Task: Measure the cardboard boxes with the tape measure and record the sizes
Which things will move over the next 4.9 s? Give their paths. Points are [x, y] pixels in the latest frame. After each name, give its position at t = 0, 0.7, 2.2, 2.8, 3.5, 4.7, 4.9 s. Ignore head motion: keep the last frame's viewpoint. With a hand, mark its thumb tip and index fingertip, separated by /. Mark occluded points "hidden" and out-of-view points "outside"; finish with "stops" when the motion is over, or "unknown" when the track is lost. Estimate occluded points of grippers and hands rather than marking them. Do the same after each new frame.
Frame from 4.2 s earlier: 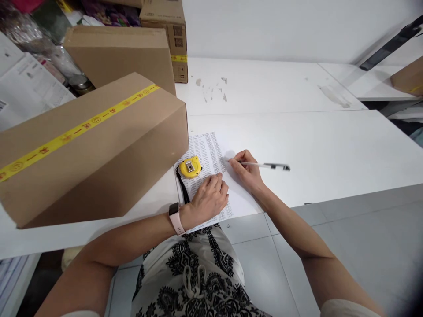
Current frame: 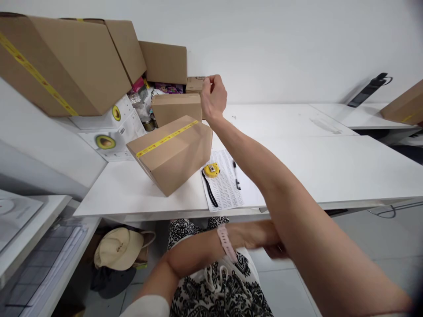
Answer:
cardboard box with yellow tape: [172, 154] [172, 154] [172, 154] [172, 161] [196, 174] stops
yellow tape measure: [211, 170] [216, 171] [140, 202] [136, 203] [132, 171] [132, 167] [131, 166]
left hand: [283, 231]/[283, 237] [223, 180]/[211, 150] [145, 202]/[143, 176] [142, 205]/[145, 191] [137, 164]/[147, 168] [137, 159]/[148, 166] [136, 159]/[146, 166]
right hand: [208, 79]/[204, 86] [228, 153]/[222, 157] [228, 125]/[227, 136] [217, 149]/[217, 156] [230, 146]/[234, 154] [225, 149]/[232, 157] [225, 148]/[231, 157]

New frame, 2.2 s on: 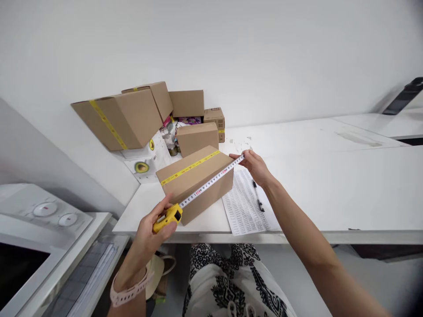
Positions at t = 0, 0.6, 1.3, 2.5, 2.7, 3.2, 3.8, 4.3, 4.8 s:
cardboard box with yellow tape: [196, 183] [195, 180] [217, 192] stops
yellow tape measure: [169, 217] [165, 219] [164, 189] [162, 186] [162, 185] [164, 193] [256, 270] [248, 277] [236, 252]
left hand: [175, 216]/[172, 194] [171, 220]/[172, 208] [168, 183]/[175, 187] [168, 179]/[175, 185] [167, 179]/[173, 185] [170, 194]/[176, 191] [271, 278]/[251, 229] [255, 281]/[243, 236] [239, 243]/[233, 217]
right hand: [243, 148]/[244, 157] [235, 169]/[236, 176] [247, 165]/[253, 172] [243, 168]/[251, 176] [243, 168]/[250, 175] [246, 155]/[252, 162] [207, 162]/[214, 163] [211, 163]/[216, 164] [215, 160]/[215, 163]

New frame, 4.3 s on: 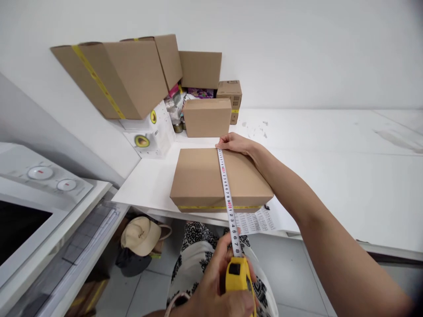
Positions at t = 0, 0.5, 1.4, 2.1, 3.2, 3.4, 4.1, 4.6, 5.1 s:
cardboard box with yellow tape: [219, 180] [219, 180] [219, 180] [220, 180] [227, 187] stops
yellow tape measure: [240, 282] [231, 255] [209, 244] [146, 199] [243, 253] [246, 255] [248, 249] stops
left hand: [249, 295]/[240, 233] [237, 249]/[232, 213] [219, 259]/[215, 225] [151, 199]/[155, 176] [250, 234]/[247, 226] [253, 239]/[248, 215] [254, 232]/[246, 213] [257, 231]/[248, 215] [254, 233]/[250, 216]
right hand: [218, 149]/[223, 150] [223, 146]/[222, 149] [261, 135]/[260, 137] [271, 195]/[268, 175] [229, 148]/[232, 157] [229, 151]/[233, 160] [227, 155]/[228, 158] stops

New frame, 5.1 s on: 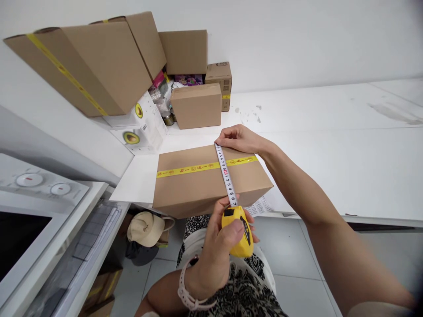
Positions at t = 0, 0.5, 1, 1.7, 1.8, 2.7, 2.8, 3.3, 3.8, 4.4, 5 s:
cardboard box with yellow tape: [210, 179] [210, 179] [186, 150] [179, 134] stops
yellow tape measure: [237, 232] [225, 224] [181, 175] [232, 165] [235, 161] [237, 159] [238, 159] hidden hidden hidden hidden
pen with black cap: [262, 188] [262, 188] [262, 188] [270, 177] [289, 172] [287, 166] stops
left hand: [240, 219]/[239, 203] [230, 210]/[231, 199] [182, 166]/[178, 161] [238, 168]/[232, 162] [239, 165]/[235, 159] [241, 163]/[238, 154] [241, 163]/[238, 150] [252, 173]/[248, 154] stops
right hand: [215, 143]/[220, 148] [245, 125]/[228, 126] [225, 154]/[219, 130] [265, 170]/[259, 168] [278, 165]/[268, 163] [257, 167]/[265, 170] [257, 167]/[267, 172] [258, 170]/[267, 174] stops

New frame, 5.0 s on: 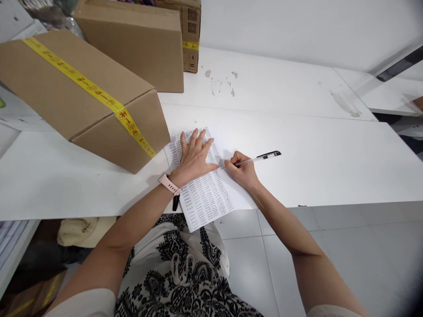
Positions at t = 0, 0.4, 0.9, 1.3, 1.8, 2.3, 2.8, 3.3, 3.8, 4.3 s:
pen with black cap: [255, 158] [256, 159] [256, 158] [260, 158] [255, 166] [250, 163] stops
left hand: [217, 165]/[215, 141] [217, 165]/[215, 141] [217, 165]/[215, 142] [217, 165]/[215, 142] [215, 166]/[216, 163] [216, 165]/[216, 168] stops
right hand: [224, 162]/[234, 167] [225, 161]/[235, 166] [226, 161]/[236, 166] [230, 155]/[238, 163] [226, 159]/[234, 165] [224, 166]/[232, 170] stops

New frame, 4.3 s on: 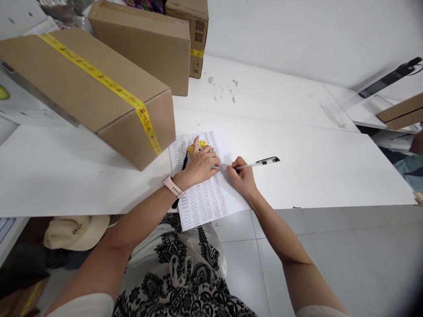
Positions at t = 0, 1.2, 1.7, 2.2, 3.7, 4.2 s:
cardboard box with yellow tape: [96, 95] [96, 95] [96, 95] [96, 95] [115, 118] [138, 149]
yellow tape measure: [198, 148] [198, 148] [202, 148] [97, 189] [37, 178] [70, 242]
pen with black cap: [254, 164] [250, 175] [213, 186] stops
left hand: [218, 167]/[218, 170] [218, 168]/[220, 168] [205, 157]/[204, 134] [98, 206]/[82, 158] [24, 186]/[45, 126] outside/[76, 150]
right hand: [227, 167]/[234, 171] [232, 161]/[231, 161] [233, 159]/[228, 153] [180, 154]/[182, 123] [186, 142]/[194, 113] [201, 120]/[217, 87]

